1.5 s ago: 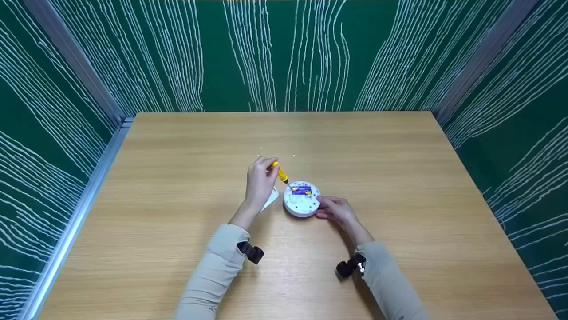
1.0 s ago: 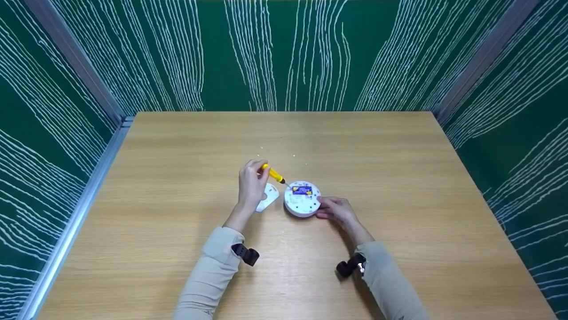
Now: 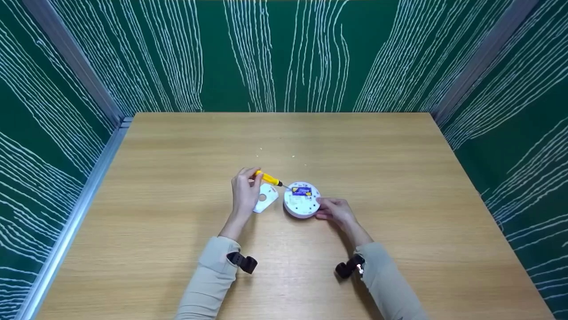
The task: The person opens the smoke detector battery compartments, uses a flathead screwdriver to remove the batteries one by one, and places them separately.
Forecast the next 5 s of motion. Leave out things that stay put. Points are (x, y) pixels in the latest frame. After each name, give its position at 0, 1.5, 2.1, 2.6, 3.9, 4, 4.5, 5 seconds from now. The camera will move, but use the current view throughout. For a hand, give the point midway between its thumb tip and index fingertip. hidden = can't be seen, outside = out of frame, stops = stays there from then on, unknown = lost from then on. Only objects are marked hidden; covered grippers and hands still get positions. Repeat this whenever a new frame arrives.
left hand: (273, 169) (289, 160) (279, 164) (272, 168) (265, 176) stops

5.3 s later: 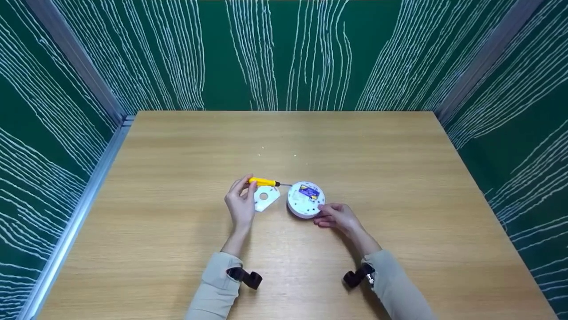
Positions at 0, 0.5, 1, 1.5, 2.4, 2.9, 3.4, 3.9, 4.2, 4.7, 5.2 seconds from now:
yellow flathead screwdriver: (269, 182) (270, 183) (271, 184) (273, 185) (275, 186) (275, 187) (277, 190) stops
left hand: (265, 177) (265, 178) (267, 179) (268, 180) (270, 180) (271, 181) (273, 184) stops
right hand: (329, 206) (326, 212) (329, 214) (339, 196) (332, 184) (333, 191) (333, 198) (329, 205) (328, 207) (328, 208) (335, 200)

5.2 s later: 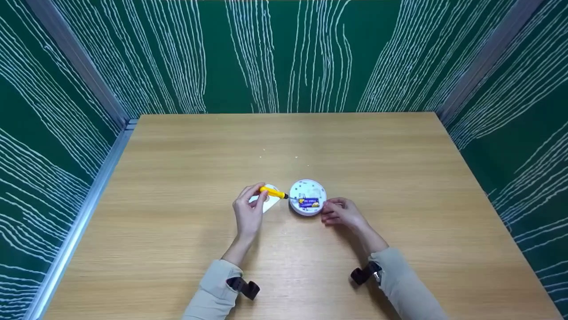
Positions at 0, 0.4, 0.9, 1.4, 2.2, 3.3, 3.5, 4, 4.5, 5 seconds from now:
yellow flathead screwdriver: (279, 194) (280, 193) (281, 193) (282, 192) (291, 186) (285, 190) (284, 191) (279, 195) (277, 197) (273, 200)
left hand: (277, 186) (280, 185) (282, 184) (286, 181) (301, 172) (290, 177) (288, 179) (280, 186) (274, 191) (270, 195)

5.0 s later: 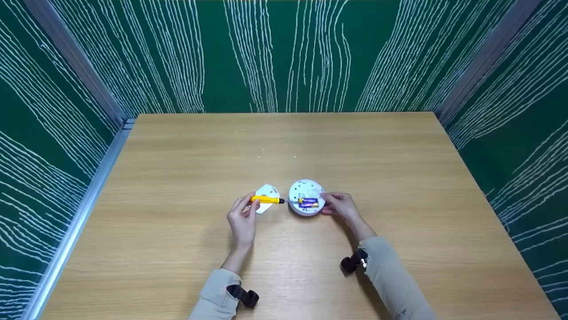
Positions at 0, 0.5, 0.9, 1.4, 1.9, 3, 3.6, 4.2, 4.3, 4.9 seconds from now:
yellow flathead screwdriver: (272, 200) (270, 200) (265, 200) (252, 200) (242, 188) (243, 181) (245, 185) stops
left hand: (268, 195) (265, 197) (259, 198) (247, 200) (239, 189) (242, 183) (246, 191) stops

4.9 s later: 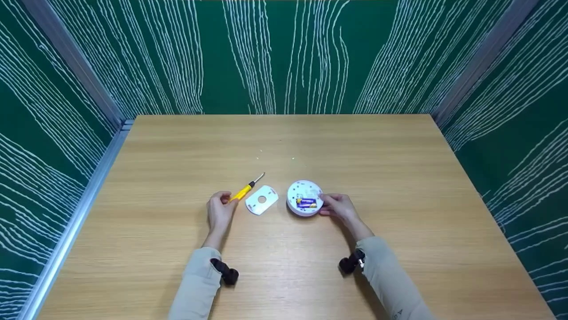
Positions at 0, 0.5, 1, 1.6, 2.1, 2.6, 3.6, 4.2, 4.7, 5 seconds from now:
left hand: (246, 195) (249, 192) (263, 193) (286, 197) (299, 196) (307, 197) (310, 198) stops

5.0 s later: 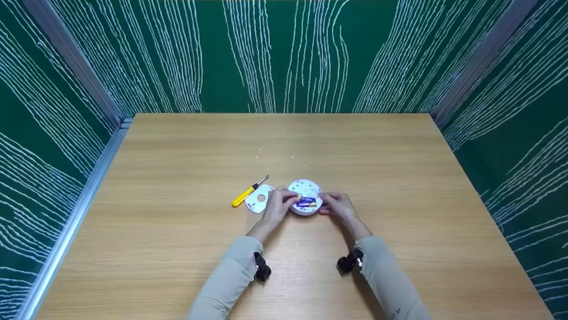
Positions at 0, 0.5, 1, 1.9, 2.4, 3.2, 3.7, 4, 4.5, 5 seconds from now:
purple and yellow battery: (306, 200) (306, 201) (305, 200) (291, 195) (266, 187) (243, 184) stops
left hand: (311, 195) (311, 197) (311, 197) (298, 191) (273, 186) (250, 182) (249, 185) stops

